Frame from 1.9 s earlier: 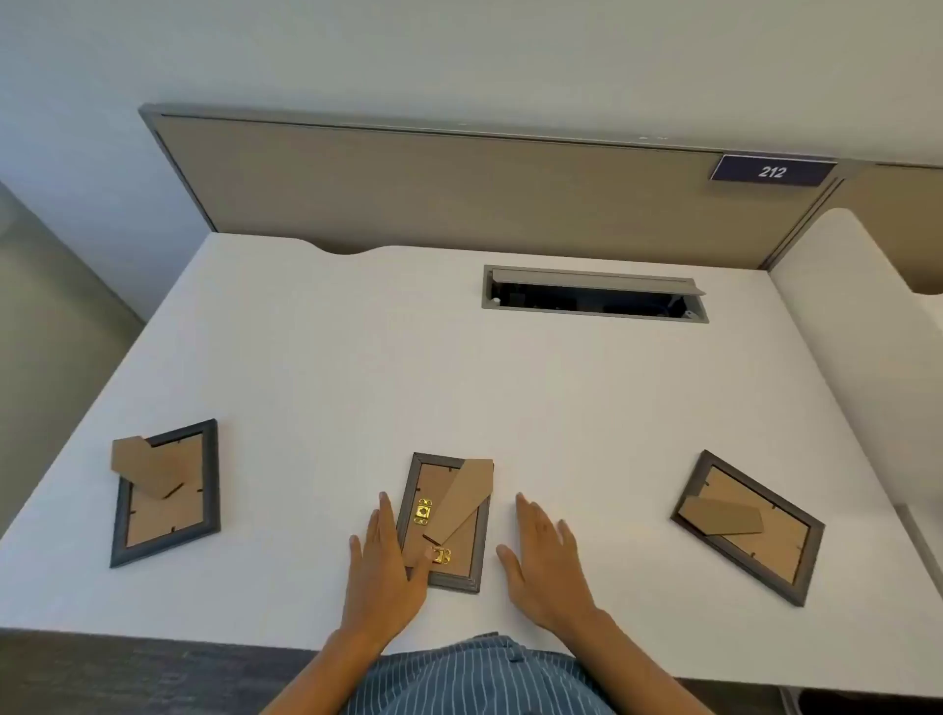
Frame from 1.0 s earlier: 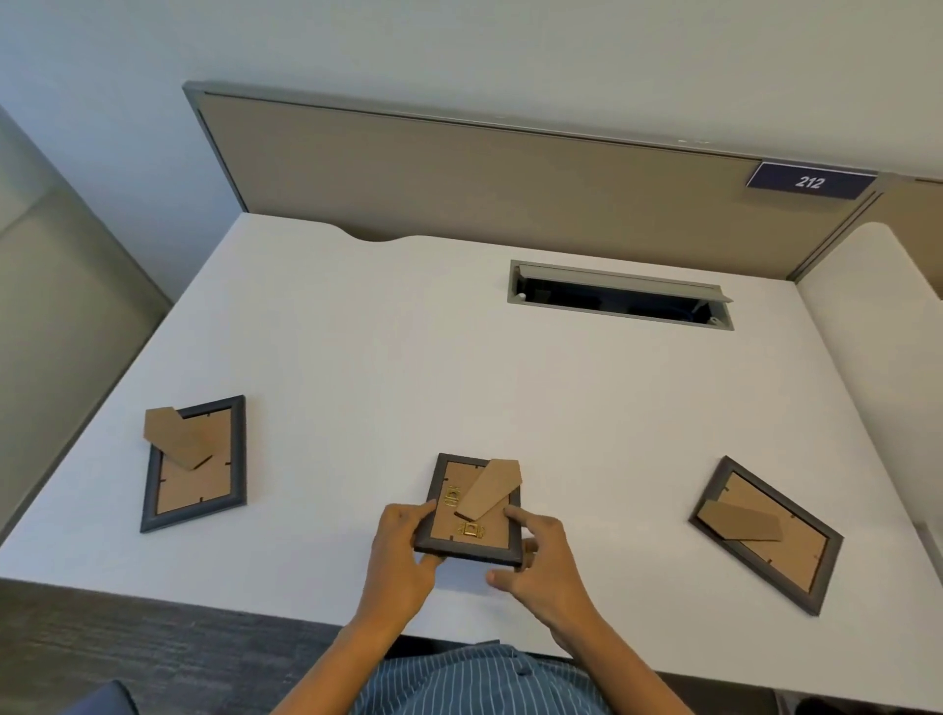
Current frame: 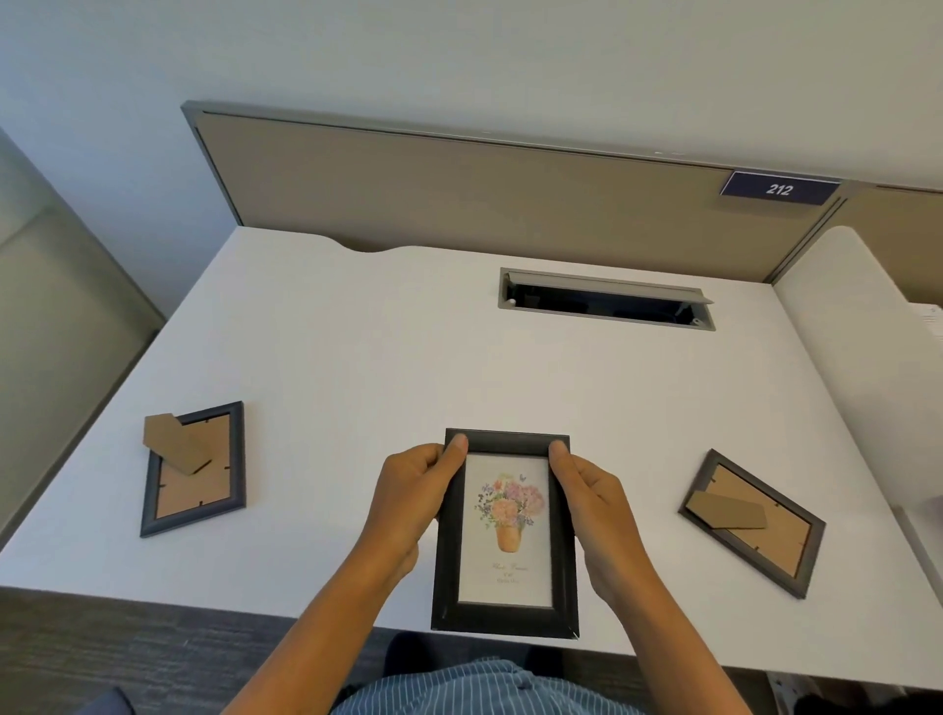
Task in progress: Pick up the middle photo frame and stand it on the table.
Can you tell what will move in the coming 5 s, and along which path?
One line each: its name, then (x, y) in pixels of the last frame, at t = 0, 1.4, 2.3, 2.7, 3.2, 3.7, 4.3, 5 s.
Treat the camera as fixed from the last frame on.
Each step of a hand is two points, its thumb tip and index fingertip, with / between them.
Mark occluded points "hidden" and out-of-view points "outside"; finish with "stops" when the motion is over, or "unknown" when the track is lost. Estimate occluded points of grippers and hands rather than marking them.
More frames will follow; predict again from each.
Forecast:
black photo frame with flower picture: (507, 532) (519, 499) (562, 501) (593, 496) (598, 482) (589, 475) stops
left hand: (458, 437)/(464, 473) (469, 496)/(473, 480) (520, 500)/(526, 480) (553, 480)/(569, 473) (564, 452)/(577, 442) (567, 441)/(576, 416) (569, 436)/(572, 406) (652, 452)/(688, 412)
right hand: (557, 444)/(530, 478) (541, 541)/(551, 475) (570, 522)/(582, 476) (651, 490)/(626, 471) (653, 460)/(622, 458) (644, 448)/(617, 456) (638, 447)/(610, 458) (682, 487)/(696, 461)

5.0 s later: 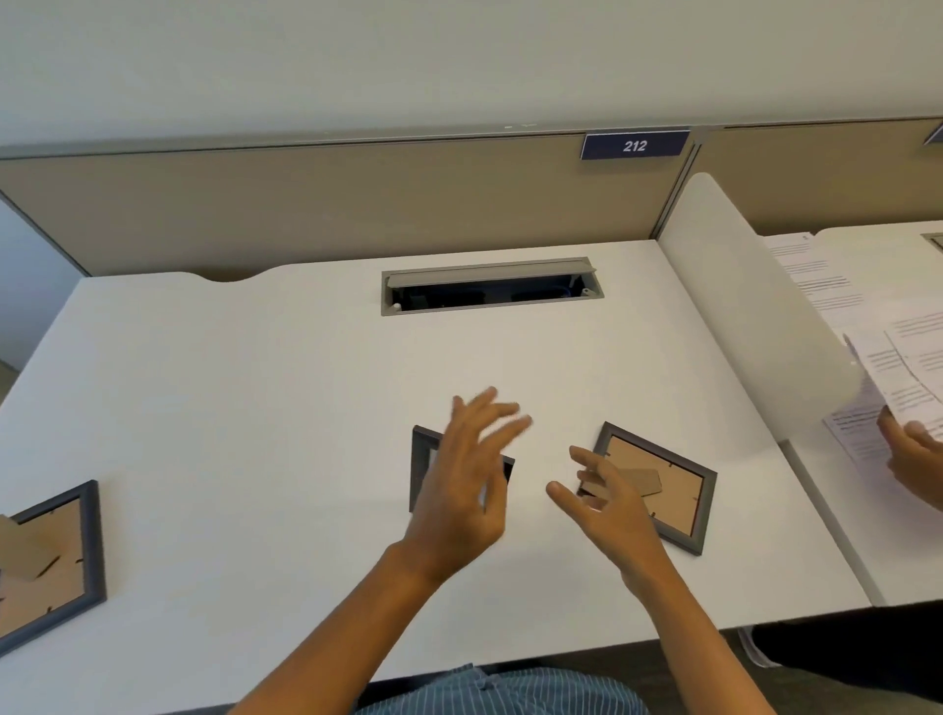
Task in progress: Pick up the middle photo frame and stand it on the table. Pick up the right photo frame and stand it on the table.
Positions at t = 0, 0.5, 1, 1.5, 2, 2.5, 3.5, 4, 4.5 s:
brown photo frame with donut picture: (653, 486) (653, 486) (642, 486) (636, 503) (628, 505) (634, 481) (622, 499) (621, 477) (627, 470)
left hand: (498, 457)/(516, 412) (683, 584)/(660, 546) (715, 539)/(650, 525) (703, 560)/(679, 541) (659, 577)/(618, 524) (625, 507)/(608, 475) (611, 392)/(620, 421) (606, 392)/(613, 400) (624, 418)/(636, 408)
right hand: (547, 482)/(567, 447) (681, 481)/(693, 462) (686, 492)/(696, 462) (689, 511)/(695, 491) (665, 524)/(689, 494) (685, 511)/(689, 482) (736, 416)/(701, 424) unknown

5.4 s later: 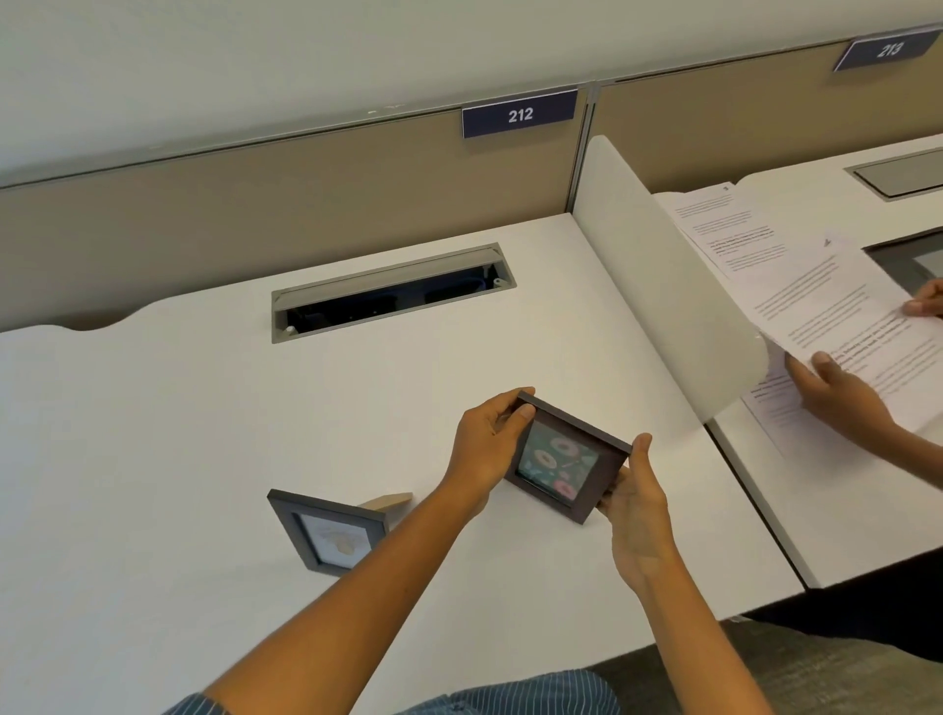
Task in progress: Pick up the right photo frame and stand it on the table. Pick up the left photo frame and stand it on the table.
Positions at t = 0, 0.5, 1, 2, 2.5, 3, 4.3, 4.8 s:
brown photo frame with donut picture: (561, 458) (567, 457) (572, 450) (623, 412) stops
left hand: (523, 405)/(528, 388) (522, 405)/(534, 389) (533, 404)/(508, 376) (279, 422)/(229, 358) (22, 550)/outside outside outside outside
right hand: (749, 392)/(730, 384) (756, 353)/(734, 352) unknown

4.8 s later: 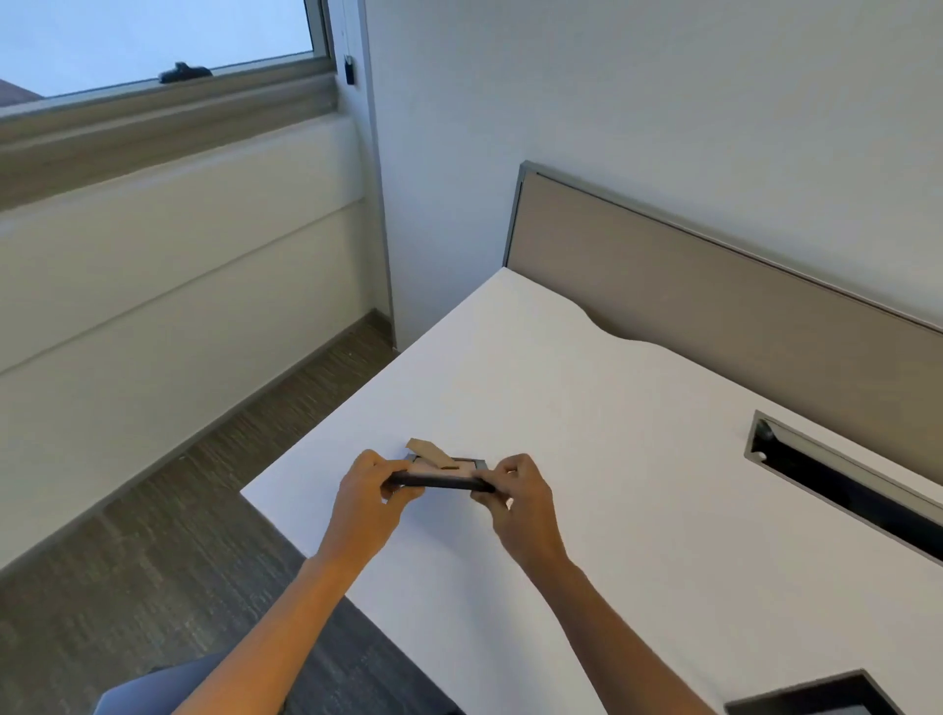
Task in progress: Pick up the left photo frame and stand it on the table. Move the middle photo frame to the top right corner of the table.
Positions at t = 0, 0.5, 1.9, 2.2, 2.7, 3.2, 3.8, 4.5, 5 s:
black photo frame with birthday picture: (442, 472) (488, 526) (517, 503) (512, 505) (503, 509) stops
left hand: (419, 488)/(413, 472) (451, 424)/(460, 452) (481, 431)/(490, 437) (481, 443)/(492, 447) (478, 447)/(488, 450) (482, 446)/(488, 449) (482, 444)/(477, 444) (684, 499)/(663, 442) (864, 645)/(844, 573)
right hand: (484, 495)/(476, 474) (553, 444)/(544, 434) (604, 457)/(539, 462) (587, 461)/(528, 471) (565, 466)/(517, 482) (562, 463)/(516, 481) (570, 479)/(530, 495) (786, 554)/(800, 518) outside

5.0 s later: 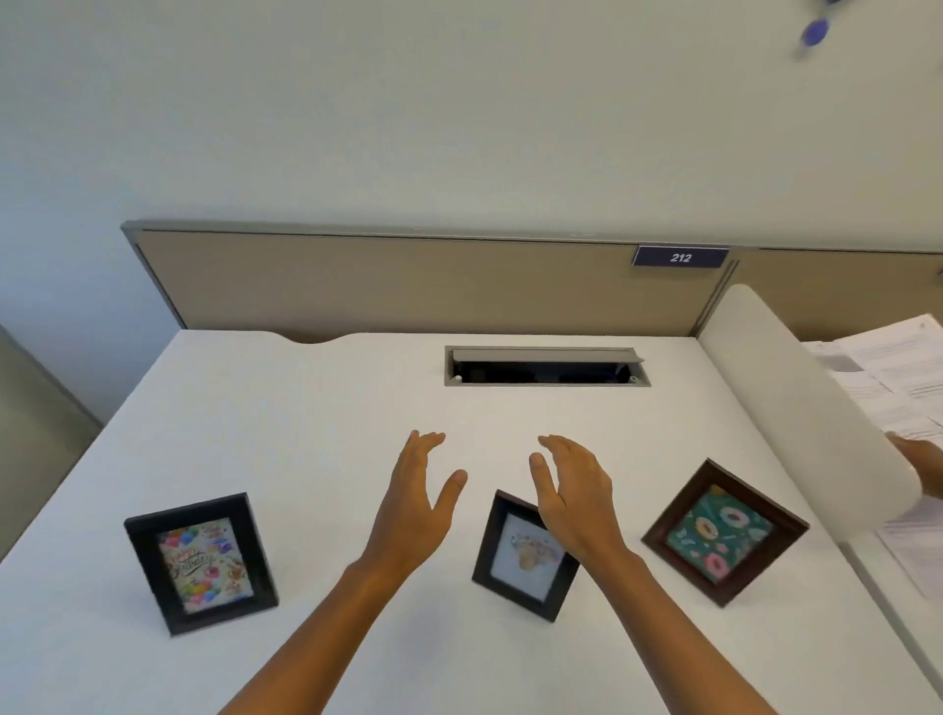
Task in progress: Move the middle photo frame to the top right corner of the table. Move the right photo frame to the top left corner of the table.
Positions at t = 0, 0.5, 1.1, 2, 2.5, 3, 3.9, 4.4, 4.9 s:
black photo frame with flower picture: (529, 556) (531, 556) (529, 559) (588, 434) (694, 370) (694, 366) (699, 359) stops
left hand: (464, 476)/(447, 435) (497, 499)/(510, 495) (499, 507)/(501, 496) (557, 382)/(563, 387) (675, 320)/(673, 339) (690, 308)/(690, 322) (685, 315)/(684, 323) (681, 352)/(672, 347) (682, 434)/(684, 438)
right hand: (539, 460)/(539, 443) (580, 507)/(561, 529) (586, 517)/(543, 535) (638, 382)/(604, 407) (752, 323)/(734, 336) (871, 378)/(878, 372) (738, 317)/(737, 328) (741, 354)/(739, 377) (773, 428)/(740, 450)

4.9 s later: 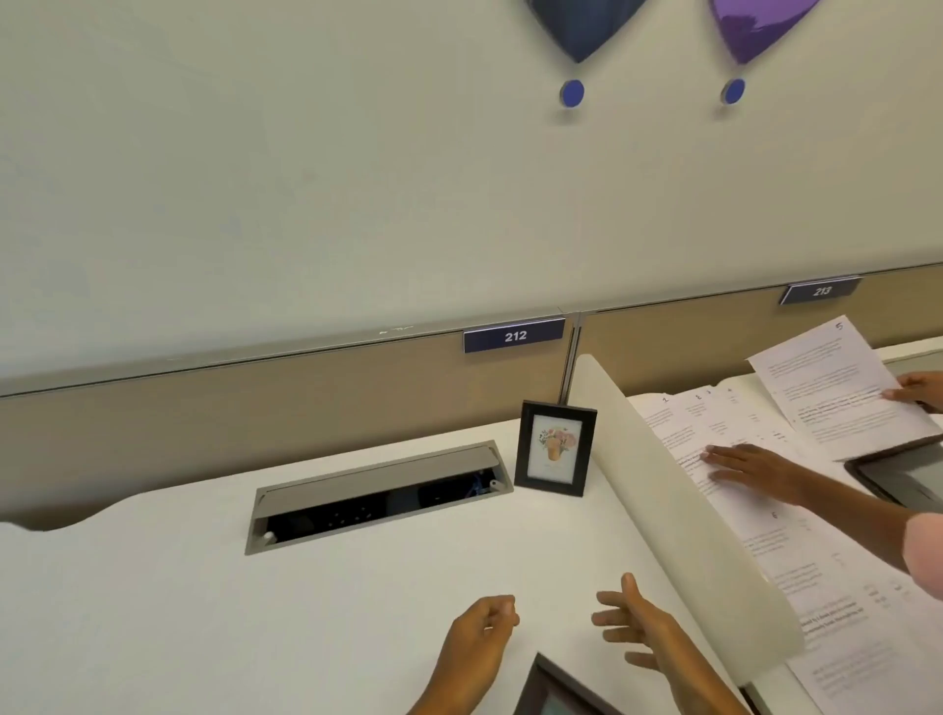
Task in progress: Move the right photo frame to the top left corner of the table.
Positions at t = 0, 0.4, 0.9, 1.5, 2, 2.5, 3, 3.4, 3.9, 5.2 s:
brown photo frame with donut picture: (561, 693) (561, 693) (561, 693) outside outside outside outside outside outside outside
left hand: (510, 607)/(517, 604) (506, 651)/(519, 640) (499, 708)/(512, 690) outside/(517, 684) (507, 711)/outside outside outside outside outside outside
right hand: (621, 569)/(593, 599) (652, 637)/(608, 670) (673, 704)/outside outside outside (521, 690)/(466, 698) (192, 685)/(177, 712) outside outside outside

